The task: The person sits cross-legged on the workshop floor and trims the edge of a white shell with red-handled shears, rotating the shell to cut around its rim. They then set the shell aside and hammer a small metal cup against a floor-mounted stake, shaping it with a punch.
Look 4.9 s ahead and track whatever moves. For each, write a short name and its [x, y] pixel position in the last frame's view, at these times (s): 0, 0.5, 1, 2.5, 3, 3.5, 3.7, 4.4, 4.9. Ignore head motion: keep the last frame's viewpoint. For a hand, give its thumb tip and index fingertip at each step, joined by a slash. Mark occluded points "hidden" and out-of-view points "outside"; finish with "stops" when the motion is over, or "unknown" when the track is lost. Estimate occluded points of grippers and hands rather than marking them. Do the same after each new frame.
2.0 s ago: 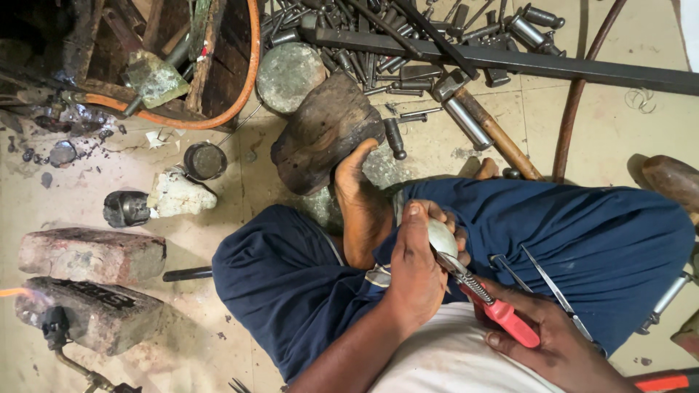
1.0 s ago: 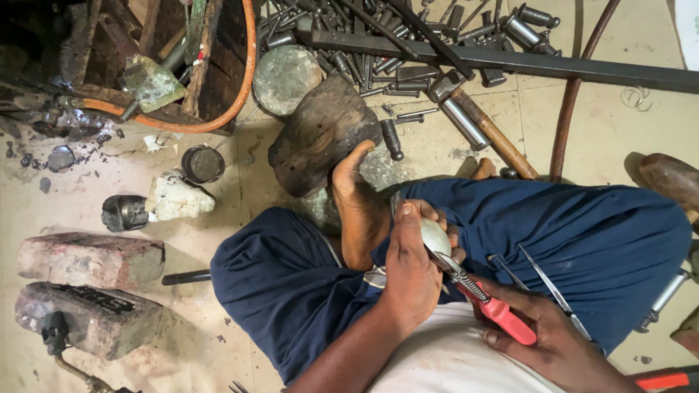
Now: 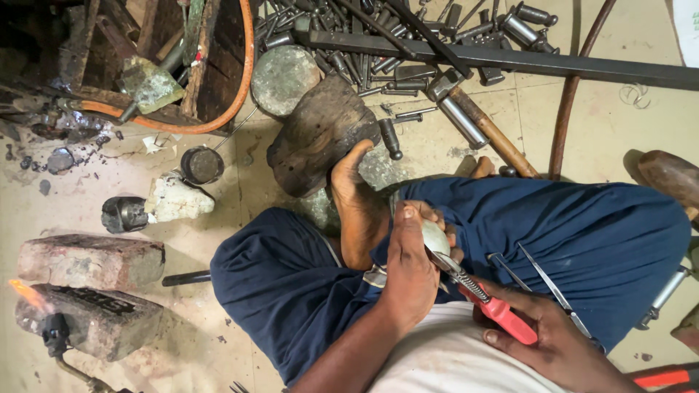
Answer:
left hand: [409, 208]/[430, 221] [408, 208]/[428, 219] [409, 208]/[430, 220] [442, 247]/[447, 228] [448, 245]/[448, 232] [436, 235]/[446, 232] [437, 234]/[450, 231] [428, 237]/[446, 233] [416, 240]/[446, 233]
right hand: [485, 339]/[471, 284] [483, 340]/[472, 284] [483, 341]/[471, 300] [485, 339]/[472, 281] [481, 343]/[464, 286] [474, 336]/[460, 283] stops

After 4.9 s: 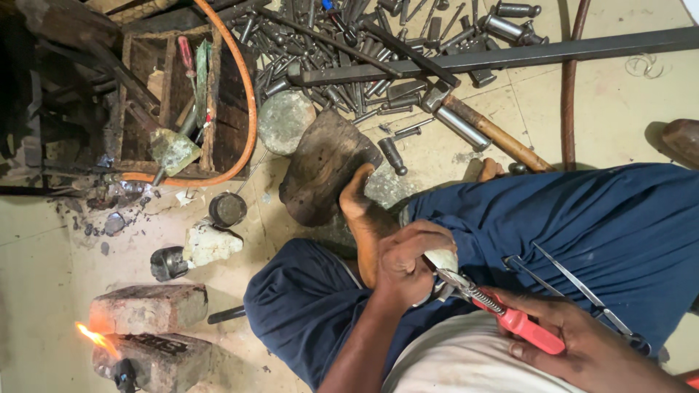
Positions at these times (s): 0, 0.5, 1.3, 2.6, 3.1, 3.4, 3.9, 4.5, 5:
white dome-shaped shell: [442, 260] [442, 259] [437, 245] [326, 257] [324, 256] [322, 248] [328, 247] [446, 262] [481, 258]
red-handled shears: [508, 314] [506, 313] [605, 281] [643, 224] stops
thin curled rim trimming: hidden hidden hidden [471, 238] hidden hidden hidden [616, 112] [616, 112]
left hand: [425, 255]/[450, 245] [428, 255]/[449, 241] [427, 244]/[436, 217] [326, 262]/[321, 240] [323, 258]/[320, 237] [323, 257]/[316, 231] [335, 259]/[319, 224] [427, 263]/[439, 244] [465, 274]/[471, 254]
right hand: [503, 348]/[479, 293] [509, 349]/[487, 299] [611, 328]/[597, 264] [449, 278]/[444, 273] [417, 147]/[414, 141] [414, 123]/[413, 116] [644, 90]/[644, 79] [502, 278]/[485, 244] [502, 263]/[491, 237]

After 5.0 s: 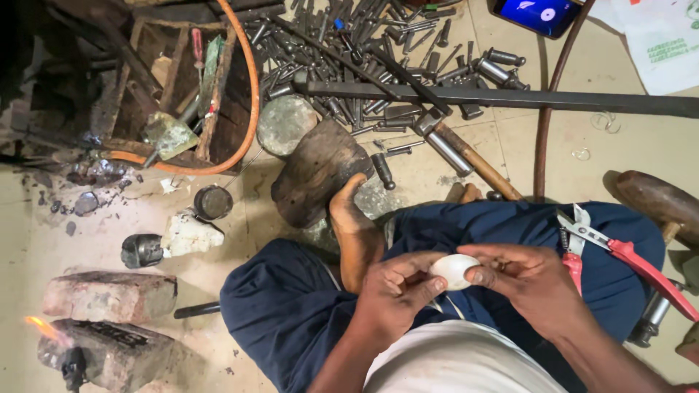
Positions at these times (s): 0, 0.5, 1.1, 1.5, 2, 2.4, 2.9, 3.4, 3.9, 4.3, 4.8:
white dome-shaped shell: [455, 271] [455, 281] [452, 272] [450, 268] [449, 269] [452, 269] [447, 267] [462, 324] [463, 297] [454, 284] [437, 272]
red-handled shears: [596, 251] [596, 251] [596, 251] [596, 251] [596, 251] [596, 251] [596, 251] [596, 251] [596, 251] [601, 262] [618, 305]
left hand: [440, 282]/[448, 265] [439, 296]/[440, 277] [423, 274]/[440, 257] [423, 271]/[433, 259] [428, 274]/[435, 258] [438, 285]/[431, 264] [443, 289]/[442, 267] [447, 313]/[466, 269] [458, 327]/[468, 268] [456, 313]/[457, 265] [438, 283]/[442, 266]
right hand: [473, 278]/[465, 254] [488, 288]/[483, 260] [491, 273]/[479, 248] [489, 267]/[478, 244] [489, 264]/[477, 250] [485, 268]/[473, 246] [480, 288]/[471, 250] [479, 321]/[450, 253] [547, 267]/[586, 213] [574, 332]/[628, 251] [594, 348]/[593, 300]

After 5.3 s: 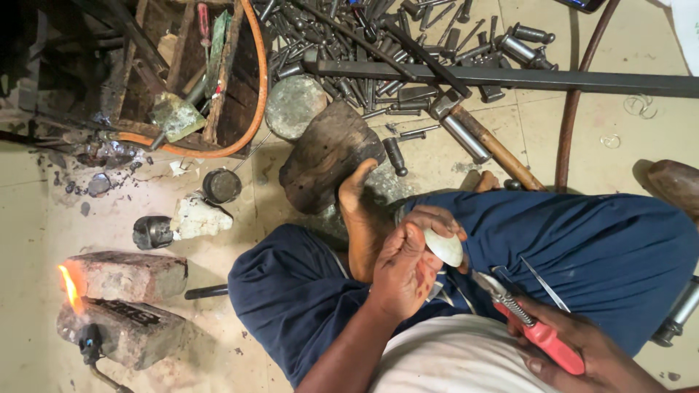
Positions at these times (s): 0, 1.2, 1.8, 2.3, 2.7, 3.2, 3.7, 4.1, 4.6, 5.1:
white dome-shaped shell: [443, 247] [454, 255] [457, 258] [459, 262] [457, 261] [458, 260] [456, 261] [456, 260] [465, 267] [463, 269]
red-handled shears: [529, 324] [514, 322] [517, 325] [516, 327] [516, 326] [520, 331] stops
left hand: [409, 231]/[445, 236] [471, 288]/[469, 239] [476, 288]/[470, 247] [474, 289]/[469, 250] [473, 296]/[469, 255] [480, 294]/[471, 246] [480, 299]/[470, 248] [479, 300]/[471, 246] [487, 302]/[479, 256] [484, 304]/[477, 257]
right hand: [532, 362]/[508, 303] [509, 356]/[492, 302] [512, 358]/[495, 306] [512, 363]/[495, 307] [513, 360]/[492, 314] [517, 369]/[498, 305] [529, 375]/[505, 311] [529, 371]/[503, 316] [518, 368]/[505, 314] [521, 370]/[507, 318]

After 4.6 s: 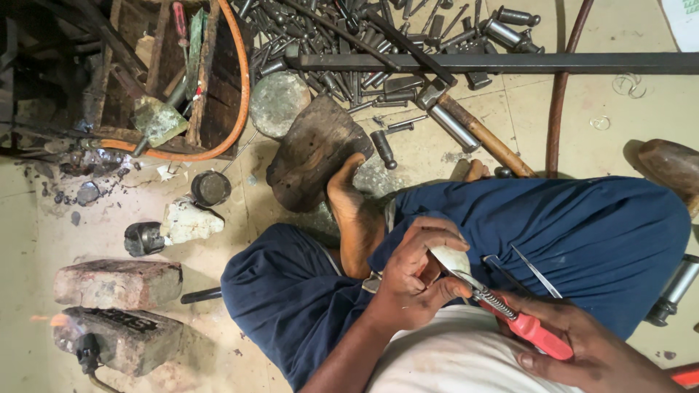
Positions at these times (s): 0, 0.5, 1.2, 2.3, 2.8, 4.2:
white dome-shaped shell: [452, 260] [451, 262] [453, 262] [458, 268] [456, 270] [426, 234]
red-handled shears: [518, 319] [517, 320] [516, 322] [513, 323] [513, 324] [575, 279]
left hand: [475, 293]/[466, 248] [472, 296]/[464, 249] [476, 296]/[466, 251] [478, 299]/[473, 260] [478, 304]/[475, 266] [406, 223]/[432, 223]
right hand: [512, 355]/[499, 302] [515, 357]/[501, 306] [510, 359]/[492, 306] [508, 358]/[490, 307] [510, 362]/[490, 307] [567, 327]/[573, 288]

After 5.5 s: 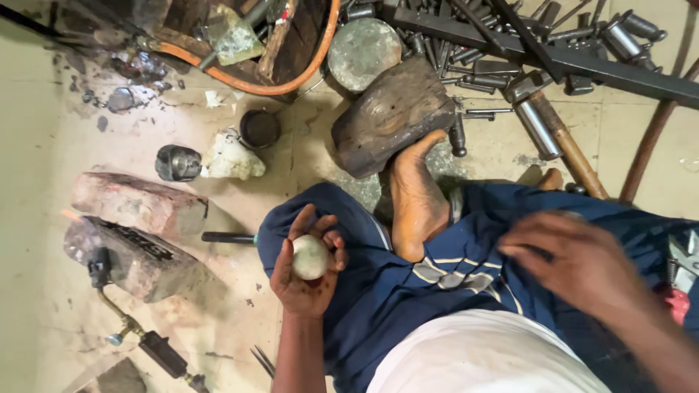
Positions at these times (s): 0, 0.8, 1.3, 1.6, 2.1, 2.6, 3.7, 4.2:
white dome-shaped shell: [309, 258] [313, 251] [323, 245] [316, 243] [392, 240] [479, 238] [514, 259] [525, 265]
left hand: [277, 243]/[307, 205] [287, 235]/[316, 201] [294, 207]/[325, 176] [280, 209]/[325, 178] [386, 205]/[405, 202] [471, 240]/[461, 208] [500, 256]/[515, 237] [496, 256]/[512, 247]
right hand: [507, 256]/[501, 244] [446, 221]/[445, 213] outside outside [648, 194]/[656, 169] [491, 250]/[486, 236] [539, 276]/[536, 236] [552, 267]/[546, 249]

